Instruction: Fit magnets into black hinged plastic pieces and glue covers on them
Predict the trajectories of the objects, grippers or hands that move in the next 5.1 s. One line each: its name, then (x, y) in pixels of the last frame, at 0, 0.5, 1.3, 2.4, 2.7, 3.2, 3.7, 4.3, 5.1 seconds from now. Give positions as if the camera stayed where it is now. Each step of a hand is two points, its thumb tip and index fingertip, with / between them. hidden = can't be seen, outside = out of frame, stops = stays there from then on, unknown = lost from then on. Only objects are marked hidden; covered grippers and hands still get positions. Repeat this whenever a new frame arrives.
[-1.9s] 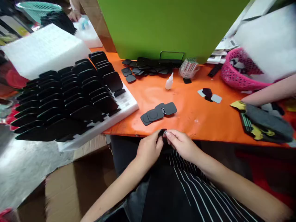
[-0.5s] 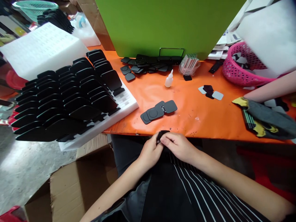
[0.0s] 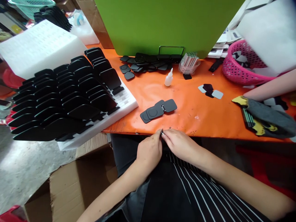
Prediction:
black hinged plastic piece: (162, 134) (158, 134) (161, 140) (168, 130) (184, 123) (183, 119) stops
black hinged plastic piece: (161, 109) (161, 109) (161, 109) (161, 109) (161, 109) (152, 105) (163, 130) (163, 131) (164, 138)
silver magnet stick: hidden (173, 140) (174, 146) (189, 146) (219, 130) (176, 121) hidden hidden (169, 128)
left hand: (160, 141)/(161, 131) (161, 136)/(162, 128) (162, 143)/(166, 134) (171, 132)/(174, 125) (187, 108)/(188, 99) (154, 114)/(155, 109) (163, 143)/(164, 123) (164, 144)/(165, 125) (165, 136)/(168, 131)
right hand: (165, 135)/(162, 141) (167, 126)/(164, 134) (166, 132)/(168, 142) (183, 124)/(183, 128) (226, 112)/(217, 115) (179, 123)/(174, 122) (167, 129)/(167, 132) (166, 132)/(165, 138) (172, 126)/(170, 134)

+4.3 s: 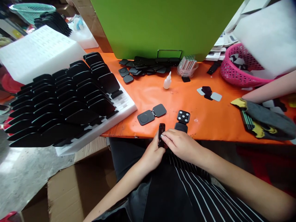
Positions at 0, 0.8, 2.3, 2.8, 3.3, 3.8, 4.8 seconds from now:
black hinged plastic piece: (161, 136) (164, 143) (158, 146) (162, 142) (160, 136) (163, 137) (174, 121)
silver magnet stick: hidden (168, 132) (171, 138) (172, 143) (172, 145) (175, 150) (185, 135)
left hand: (163, 149)/(164, 129) (165, 141)/(168, 135) (160, 137)/(163, 133) (163, 144)/(166, 134) (159, 136)/(161, 130) (162, 139)/(167, 132) (170, 110)/(171, 107)
right hand: (165, 136)/(164, 143) (171, 131)/(169, 138) (169, 130)/(164, 135) (166, 135)/(170, 144) (167, 128)/(164, 136) (166, 136)/(166, 141) (187, 140)/(181, 129)

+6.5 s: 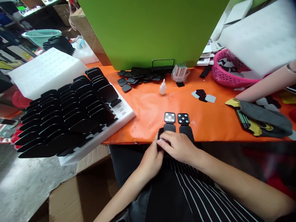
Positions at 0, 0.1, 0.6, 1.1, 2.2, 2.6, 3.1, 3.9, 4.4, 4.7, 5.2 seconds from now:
black hinged plastic piece: (160, 136) (158, 136) (160, 138) (161, 137) (157, 140) (161, 135) (155, 136) (157, 139) (155, 140) (158, 142) (151, 126)
silver magnet stick: hidden hidden hidden hidden (166, 132) (166, 135) (166, 140) (168, 148) (166, 150) (170, 153) (199, 157)
left hand: (163, 148)/(164, 134) (164, 148)/(161, 130) (163, 147)/(160, 129) (164, 146)/(161, 130) (161, 143)/(161, 135) (161, 144)/(162, 131) (159, 138)/(159, 131) (157, 143)/(159, 135) (155, 144)/(158, 136) (156, 147)/(161, 137) (148, 117)/(149, 116)
right hand: (160, 140)/(162, 143) (161, 141)/(162, 143) (164, 142)/(165, 145) (161, 143)/(164, 147) (169, 128)/(166, 136) (164, 138)/(163, 142) (164, 131)/(159, 138) (164, 133)/(161, 141) (160, 141)/(160, 146) (162, 139)/(163, 144) (194, 146)/(190, 150)

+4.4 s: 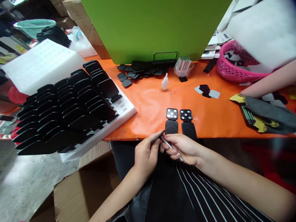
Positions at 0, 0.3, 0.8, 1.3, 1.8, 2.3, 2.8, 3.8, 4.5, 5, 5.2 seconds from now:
black hinged plastic piece: (158, 137) (161, 139) (153, 123) (158, 120) (157, 116) stops
silver magnet stick: (172, 148) (175, 150) (204, 155) (213, 148) (212, 151) hidden hidden hidden hidden hidden hidden
small white glue bottle: (165, 83) (165, 83) (165, 83) (165, 83) (165, 83) (166, 97) (164, 101) (164, 101) (164, 101) (166, 101) (165, 104)
left hand: (159, 141)/(161, 133) (159, 144)/(165, 134) (150, 113)/(151, 112) (157, 108)/(155, 101) (165, 125)/(164, 115) (174, 140)/(176, 125) (176, 138)/(175, 124) stops
right hand: (164, 137)/(163, 143) (165, 136)/(166, 141) (197, 143)/(193, 146) (212, 139)/(211, 144) (182, 79)/(173, 82) (163, 95)/(165, 93) (159, 98)/(160, 102) (160, 98)/(160, 103) (159, 98)/(159, 103) (161, 98)/(163, 101) (159, 103)/(161, 105)

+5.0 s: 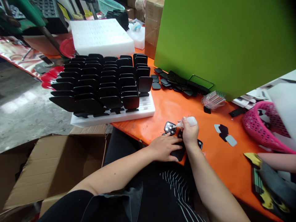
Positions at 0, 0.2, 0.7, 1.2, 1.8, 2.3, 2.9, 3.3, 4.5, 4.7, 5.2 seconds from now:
small white glue bottle: (187, 122) (184, 124) (192, 125) (189, 126) (187, 125) (190, 124) (200, 128) (200, 132) (218, 147) (223, 146) (203, 115)
left hand: (179, 162)/(184, 148) (179, 162)/(185, 148) (179, 161)/(183, 148) (179, 161)/(184, 148) (179, 161)/(185, 148) (180, 161)/(184, 148) (180, 161)/(184, 148) (179, 161)/(183, 148) (191, 171)/(197, 166) stops
right hand: (184, 117)/(183, 120) (180, 120)/(179, 123) (190, 120)/(186, 124) (186, 122)/(183, 125) (184, 120)/(181, 124) (188, 120)/(183, 123) (197, 124)/(193, 127) (197, 128)/(194, 131) (214, 141)/(210, 143) (224, 140)/(216, 142) (201, 112)/(202, 113)

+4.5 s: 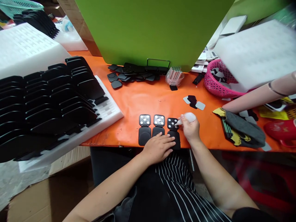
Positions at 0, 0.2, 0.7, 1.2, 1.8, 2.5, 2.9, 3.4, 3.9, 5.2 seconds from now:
small white glue bottle: (187, 118) (191, 116) (168, 95) stops
thin black square cover: (200, 105) (200, 105) (200, 105) (199, 105) (203, 108) (176, 124) (173, 123) stops
left hand: (172, 151)/(177, 144) (172, 151)/(177, 144) (172, 151)/(176, 145) (172, 151)/(176, 144) (178, 152)/(180, 142) (178, 150)/(180, 141) stops
right hand: (182, 116)/(181, 118) (190, 111)/(185, 115) (165, 93)/(166, 94) (197, 102)/(197, 101) (205, 110)/(208, 114) (179, 123)/(182, 126) (176, 123)/(178, 127) (176, 122)/(179, 127) (174, 122)/(179, 127) (192, 105)/(196, 102)

